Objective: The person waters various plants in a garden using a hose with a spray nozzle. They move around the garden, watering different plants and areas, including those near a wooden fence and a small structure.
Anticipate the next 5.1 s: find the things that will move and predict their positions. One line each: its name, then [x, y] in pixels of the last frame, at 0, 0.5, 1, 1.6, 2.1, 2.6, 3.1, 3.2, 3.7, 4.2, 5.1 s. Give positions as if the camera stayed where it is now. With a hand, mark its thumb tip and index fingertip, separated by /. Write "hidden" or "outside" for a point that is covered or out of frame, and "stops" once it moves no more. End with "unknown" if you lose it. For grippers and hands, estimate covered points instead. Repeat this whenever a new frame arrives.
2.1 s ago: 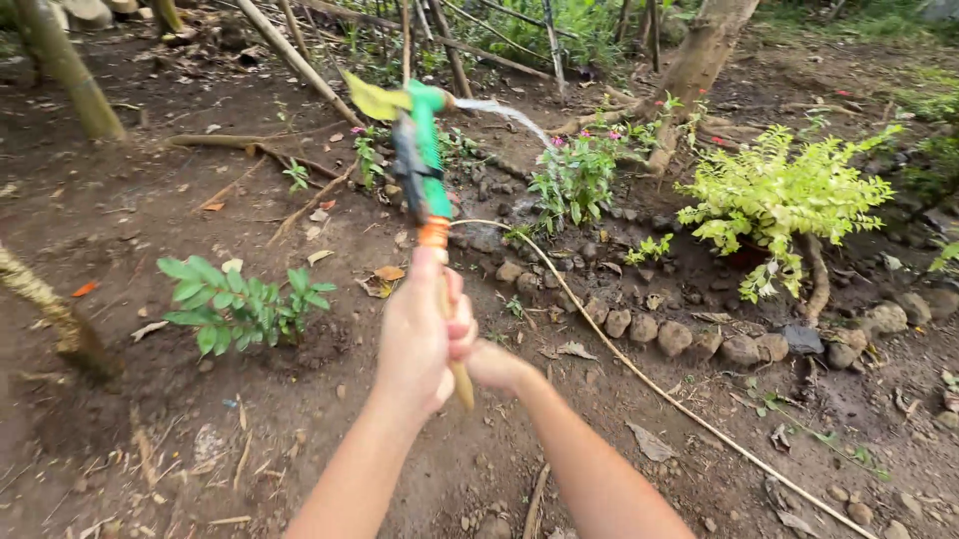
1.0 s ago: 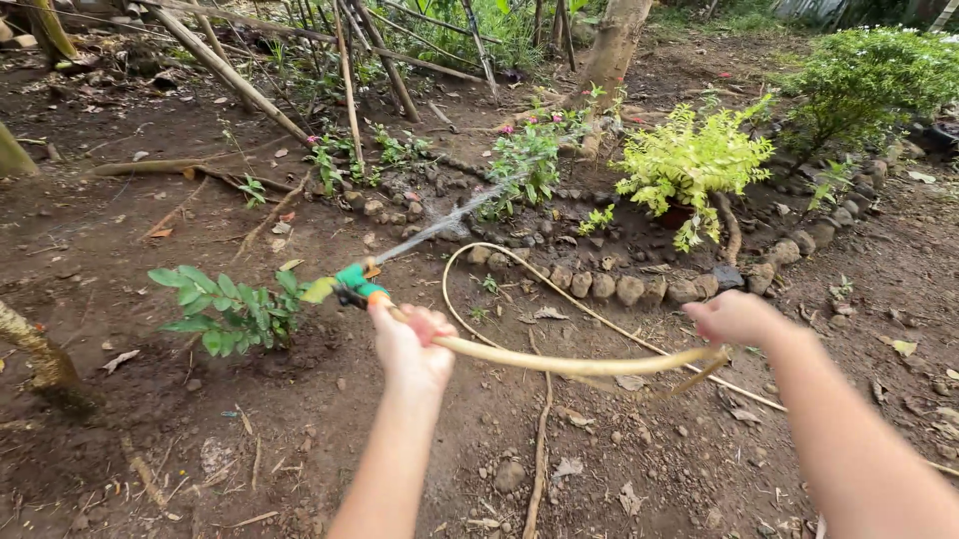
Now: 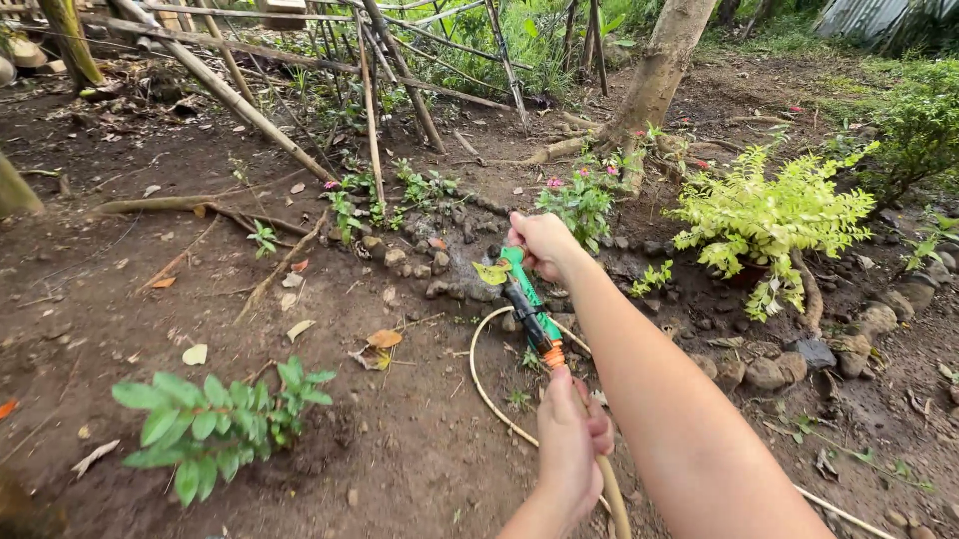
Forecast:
garden hose with green spray nozzle: [527, 304] [485, 214] [457, 173] [416, 164] [400, 170] [402, 180] [415, 180] [416, 180] [419, 178] [420, 184] [434, 185]
left hand: [559, 370]/[579, 396] [516, 259]/[531, 260] [457, 220]/[468, 222] [418, 181]/[423, 179] [413, 188]/[410, 190] [418, 197]/[419, 200] [430, 198]/[427, 200] [430, 198]/[428, 199] [433, 196]/[432, 196] [433, 200]/[433, 201] [448, 203]/[448, 205]
right hand: [511, 216]/[512, 238] [479, 240]/[488, 212] [460, 195]/[467, 166] [422, 181]/[422, 152] [404, 188]/[410, 163] [415, 199]/[413, 173] [426, 202]/[426, 174] [424, 200]/[426, 172] [427, 199]/[429, 173] [428, 206]/[431, 182] [444, 206]/[447, 182]

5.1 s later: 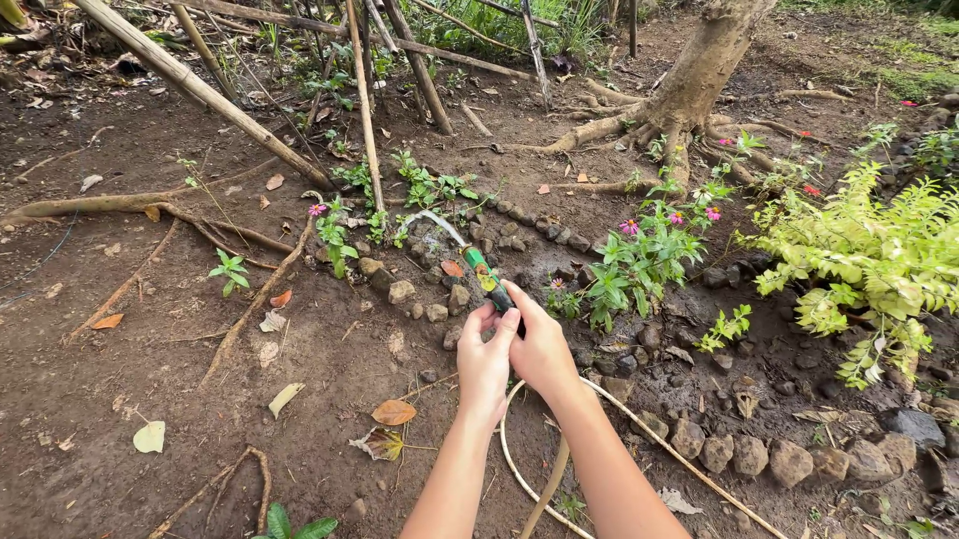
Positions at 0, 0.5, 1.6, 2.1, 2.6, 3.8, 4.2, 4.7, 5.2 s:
garden hose with green spray nozzle: [487, 280] [505, 268] [511, 263] [519, 271] [533, 278] [537, 300] [547, 304] [578, 336] [645, 361]
left hand: [511, 313]/[505, 304] [528, 309]/[516, 291] [533, 302]/[520, 283] [540, 309]/[528, 294] [552, 316]/[542, 302] [558, 332]/[549, 322] [568, 338]/[558, 327] [597, 367]/[592, 362] [659, 401]/[653, 388]
right hand: [507, 319]/[508, 279] [515, 312]/[527, 268] [519, 308]/[531, 264] [532, 317]/[539, 274] [544, 326]/[552, 283] [550, 341]/[556, 303] [559, 347]/[565, 309] [592, 377]/[599, 345] [652, 406]/[664, 371]

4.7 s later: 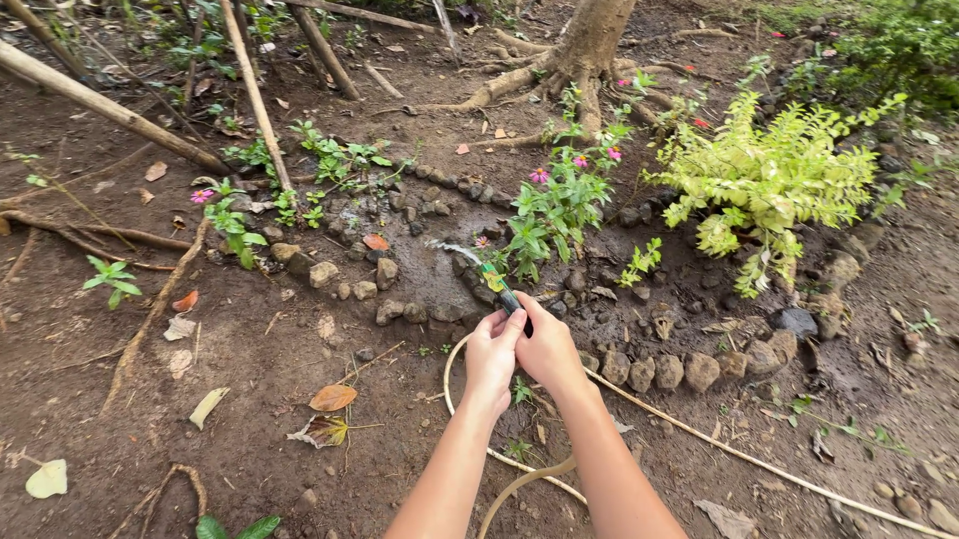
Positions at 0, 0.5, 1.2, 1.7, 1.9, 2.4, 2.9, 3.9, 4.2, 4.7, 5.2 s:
garden hose with green spray nozzle: [498, 286] [562, 298] [612, 292] [623, 288] [650, 278] [656, 285] [671, 280] [649, 300] [647, 307] [668, 302] [673, 307]
left hand: [519, 312]/[516, 309] [577, 331]/[573, 322] [625, 336]/[614, 319] [637, 335]/[618, 313] [660, 331]/[644, 306] [667, 333]/[649, 308] [685, 320]/[668, 301] [670, 334]/[651, 324] [671, 336]/[651, 331] [689, 342]/[668, 328] [695, 347]/[672, 332]
right hand: [515, 322]/[519, 292] [572, 337]/[579, 304] [614, 340]/[626, 302] [625, 341]/[640, 295] [644, 335]/[667, 291] [652, 338]/[674, 293] [671, 325]/[690, 283] [662, 340]/[666, 310] [663, 344]/[667, 314] [676, 348]/[687, 312] [681, 357]/[691, 319]

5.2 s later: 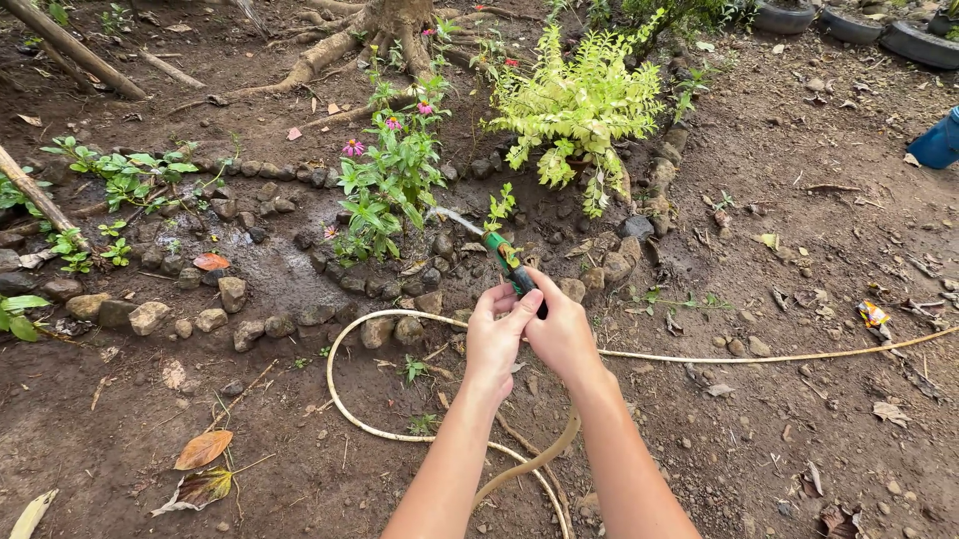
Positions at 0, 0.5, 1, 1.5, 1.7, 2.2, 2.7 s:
garden hose with green spray nozzle: [511, 262] [518, 263] [576, 267] [599, 235] [595, 220] [560, 177] [556, 110]
left hand: [535, 294]/[519, 285] [540, 299]/[527, 286] [589, 307]/[579, 292] [614, 272]/[600, 260] [605, 253]/[597, 243] [552, 187]/[562, 185] [548, 122]/[561, 124]
right hand: [529, 306]/[531, 268] [532, 306]/[538, 268] [580, 312]/[591, 275] [604, 282]/[611, 246] [597, 261]/[610, 223] [552, 235]/[573, 221] [576, 151]/[589, 132]

